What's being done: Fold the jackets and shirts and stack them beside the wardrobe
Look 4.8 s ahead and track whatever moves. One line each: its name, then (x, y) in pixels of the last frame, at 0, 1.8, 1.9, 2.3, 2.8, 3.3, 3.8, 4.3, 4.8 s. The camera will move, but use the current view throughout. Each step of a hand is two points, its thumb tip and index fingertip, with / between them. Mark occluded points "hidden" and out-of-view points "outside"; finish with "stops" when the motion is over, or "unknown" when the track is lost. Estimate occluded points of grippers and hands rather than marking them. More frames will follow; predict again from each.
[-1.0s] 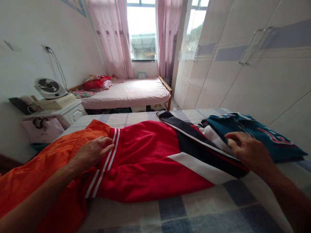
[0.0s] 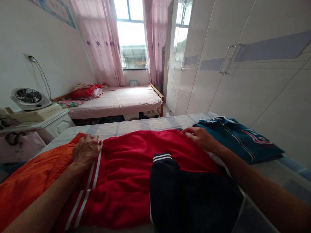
red, navy and white track jacket: (148, 178) (148, 168) (149, 170) (149, 170) (152, 171) (148, 166) (150, 168) (152, 167) (146, 166)
left hand: (98, 143)/(100, 138) (80, 208)/(90, 201) (76, 208)/(87, 200) (93, 189)/(98, 181) (156, 170)/(165, 169) (123, 161)/(121, 156) (95, 196)/(99, 185) (104, 199)/(112, 185) (122, 166)/(124, 152)
right hand: (186, 136)/(181, 136) (237, 183)/(216, 167) (233, 183)/(212, 170) (226, 175)/(214, 165) (227, 174)/(218, 169) (212, 153)/(211, 154) (216, 150)/(218, 155) (210, 159)/(208, 156) (202, 162)/(199, 161)

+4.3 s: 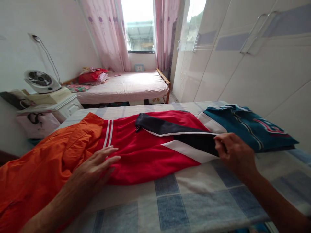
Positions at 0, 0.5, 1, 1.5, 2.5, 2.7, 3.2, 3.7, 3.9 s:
left hand: (113, 168)/(120, 158) (128, 144)/(130, 132) (129, 117)/(132, 111) (113, 154)/(118, 149) (99, 169)/(110, 156) (94, 173)/(107, 159) (126, 166)/(129, 152) (114, 121)/(115, 120) (116, 123)/(116, 122)
right hand: (214, 143)/(212, 140) (205, 146)/(202, 145) (206, 146)/(202, 145) (207, 139)/(206, 147) (211, 148)/(211, 152) (212, 149)/(211, 154) (194, 146)/(189, 137) (187, 111)/(184, 109) (177, 109)/(178, 113)

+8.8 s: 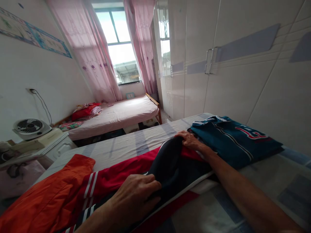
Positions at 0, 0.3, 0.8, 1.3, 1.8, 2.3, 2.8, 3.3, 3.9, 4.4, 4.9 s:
red, navy and white track jacket: (160, 178) (152, 182) (150, 185) (152, 181) (152, 190) (151, 184) (147, 185) (149, 185) (144, 184) (148, 182) (149, 173)
left hand: (158, 198)/(160, 194) (147, 210)/(160, 195) (121, 206)/(130, 193) unknown
right hand: (184, 142)/(175, 137) (181, 142)/(177, 142) (185, 139)/(179, 138) (185, 135)/(181, 136) (185, 136)/(182, 135) (184, 133)/(179, 132) (183, 136)/(178, 133) (178, 138)/(176, 140) (165, 168)/(163, 163) (177, 140)/(174, 138) (177, 127)/(178, 129)

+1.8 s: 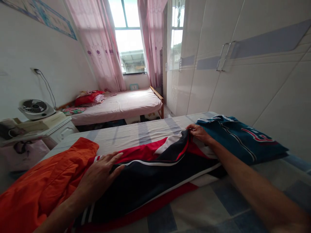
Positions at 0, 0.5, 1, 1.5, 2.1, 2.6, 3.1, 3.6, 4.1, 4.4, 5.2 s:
red, navy and white track jacket: (153, 178) (153, 173) (149, 173) (151, 173) (146, 172) (150, 171) (151, 163) (152, 166) (150, 167) (152, 169) (151, 170)
left hand: (122, 170)/(124, 157) (108, 157)/(108, 153) (105, 136)/(109, 133) (115, 169)/(117, 172) (111, 152)/(112, 155) (142, 163)/(144, 152) (168, 167)/(171, 159) (162, 159)/(164, 150) (162, 158)/(163, 148) (162, 158)/(163, 148) (165, 166)/(169, 164)
right hand: (190, 132)/(186, 131) (188, 130)/(184, 127) (187, 132)/(181, 129) (182, 133)/(179, 135) (168, 160)/(166, 155) (182, 135)/(179, 132) (182, 122)/(183, 124) (195, 134)/(195, 135) (194, 124)/(193, 118) (193, 124)/(190, 122) (189, 131)/(185, 130)

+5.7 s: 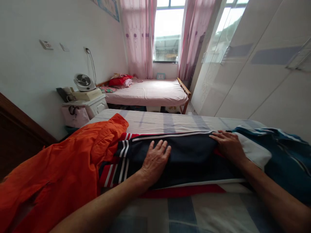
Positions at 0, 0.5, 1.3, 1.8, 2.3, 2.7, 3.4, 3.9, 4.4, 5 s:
red, navy and white track jacket: (177, 161) (178, 163) (184, 162) (185, 163) (193, 167) (188, 166) (171, 164) (234, 165) (222, 162) (225, 153)
left hand: (164, 155)/(170, 148) (132, 150)/(140, 144) (124, 145)/(117, 154) (130, 149)/(128, 150) (141, 149)/(140, 150) (128, 151)/(128, 152) unknown
right hand: (217, 140)/(209, 137) (217, 143)/(209, 139) (179, 162)/(175, 152) (180, 162)/(176, 154) (179, 163)/(175, 154) (180, 163)/(175, 154) (172, 159)/(170, 148) (270, 153)/(251, 144) (257, 181)/(251, 177) (249, 177)/(245, 175)

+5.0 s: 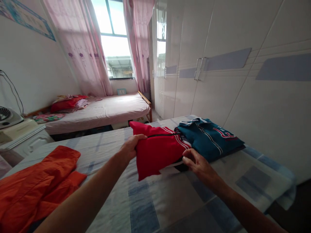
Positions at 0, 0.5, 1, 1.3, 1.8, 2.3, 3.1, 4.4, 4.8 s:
red, navy and white track jacket: (158, 149) (126, 139) (132, 181) (135, 185) (133, 187) (139, 185) (133, 180) (135, 183) (135, 183)
left hand: (149, 139)/(148, 136) (140, 148)/(157, 134) (150, 208)/(163, 195) (121, 196)/(124, 176) (117, 167)/(116, 164) (120, 163)/(118, 161) (125, 187)/(128, 169) (125, 164)/(124, 152) (124, 164)/(123, 153)

